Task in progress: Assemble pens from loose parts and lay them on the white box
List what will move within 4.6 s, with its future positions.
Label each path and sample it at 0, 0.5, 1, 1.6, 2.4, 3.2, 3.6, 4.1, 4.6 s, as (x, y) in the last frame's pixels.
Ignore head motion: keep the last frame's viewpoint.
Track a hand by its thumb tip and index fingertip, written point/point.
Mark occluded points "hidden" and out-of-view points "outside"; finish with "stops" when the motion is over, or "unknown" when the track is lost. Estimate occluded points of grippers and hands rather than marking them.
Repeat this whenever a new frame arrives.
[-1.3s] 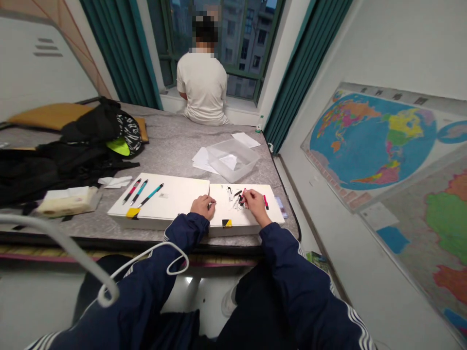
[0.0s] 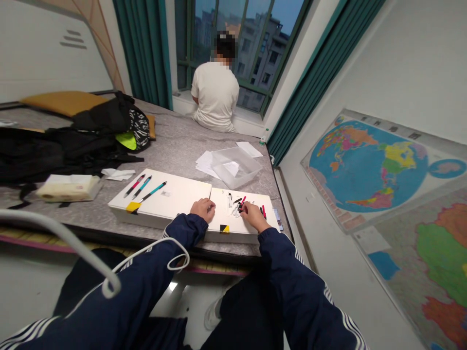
teal pen barrel: (258, 213) (258, 213) (258, 213) (258, 213) (259, 210) (220, 207) (220, 208) (214, 197) (214, 199)
left hand: (213, 208)/(215, 208) (213, 208)/(215, 208) (213, 207)/(215, 207) (213, 207)/(214, 207) (212, 208)/(215, 206) (214, 209)/(219, 196) (215, 209)/(215, 206) (206, 199)/(206, 204) (207, 203)/(207, 202)

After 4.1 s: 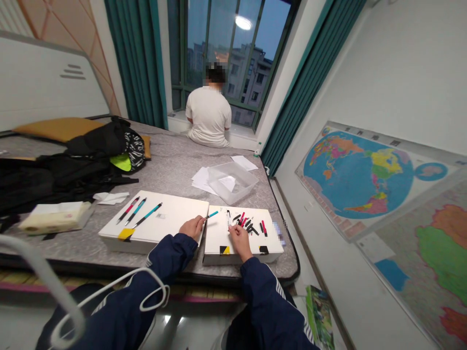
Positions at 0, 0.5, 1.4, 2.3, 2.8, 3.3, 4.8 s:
teal pen barrel: (212, 215) (212, 217) (212, 222) (209, 218) (189, 216) (187, 218) (193, 209)
left hand: (204, 219)/(204, 224) (205, 223)/(205, 221) (205, 224)/(207, 220) (202, 220)/(203, 216) (191, 218)/(190, 213) (190, 218)/(189, 214) (193, 217)/(194, 213)
right hand: (231, 226)/(230, 234) (233, 225)/(229, 233) (232, 227)/(230, 235) (230, 229)/(230, 238) (228, 230)/(229, 238) (229, 230)/(229, 239) (259, 227)/(259, 231)

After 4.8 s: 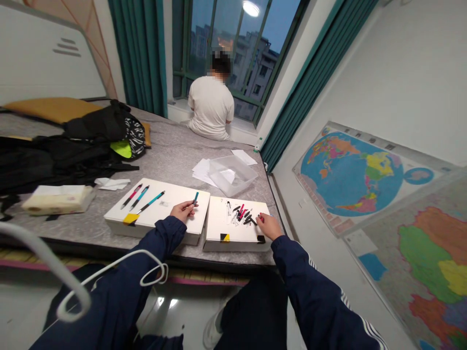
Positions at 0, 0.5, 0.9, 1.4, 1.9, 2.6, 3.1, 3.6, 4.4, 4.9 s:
teal pen barrel: (196, 198) (189, 203) (190, 206) (188, 203) (194, 209) (196, 213) (194, 210) (196, 211) stops
left hand: (196, 205)/(196, 203) (198, 208)/(195, 205) (199, 208)/(197, 206) (197, 205)/(195, 205) (202, 211)/(203, 209) (205, 214)/(203, 212) (203, 210)/(202, 209) (194, 214)/(199, 207) (199, 213)/(202, 203) (199, 211)/(198, 211)
right hand: (258, 218)/(258, 222) (250, 222)/(249, 223) (246, 220)/(246, 221) (245, 215)/(246, 217) (202, 210)/(203, 216) (203, 212)/(204, 216) (206, 212)/(206, 214) (207, 214)/(206, 217) (202, 215)/(202, 221) (230, 223)/(230, 222)

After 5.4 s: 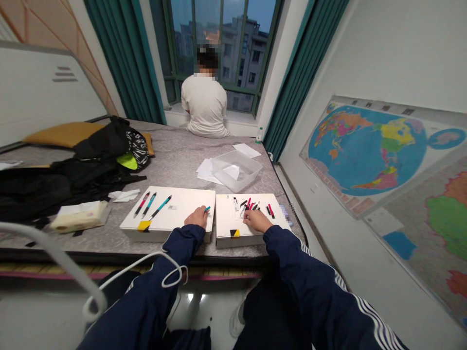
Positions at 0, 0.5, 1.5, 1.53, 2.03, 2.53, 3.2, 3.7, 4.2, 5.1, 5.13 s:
thin pen ink refill: (244, 210) (222, 205) (212, 210) (212, 214) hidden hidden (221, 212) (220, 210) (220, 211) (214, 208) (213, 207)
left hand: (207, 211)/(206, 212) (208, 212)/(207, 212) (207, 212)/(206, 212) (207, 212)/(206, 212) (207, 211)/(206, 212) (207, 211)/(206, 212) (207, 210)/(206, 213) (218, 209)/(218, 208) unknown
right hand: (245, 221)/(245, 220) (222, 202)/(225, 206) (213, 212)/(210, 214) (213, 215)/(211, 217) (222, 238)/(221, 223) (223, 238)/(220, 224) (220, 213)/(221, 210) (222, 211)/(222, 215) (221, 211)/(222, 215) (232, 216)/(230, 214) (236, 215)/(234, 214)

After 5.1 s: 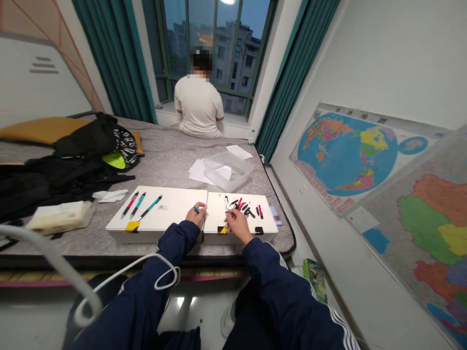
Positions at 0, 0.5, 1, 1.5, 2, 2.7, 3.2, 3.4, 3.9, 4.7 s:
black pen grip section: hidden hidden hidden hidden hidden (246, 202) (217, 212) stops
right hand: (228, 214)/(226, 213) (252, 215)/(252, 214) unknown

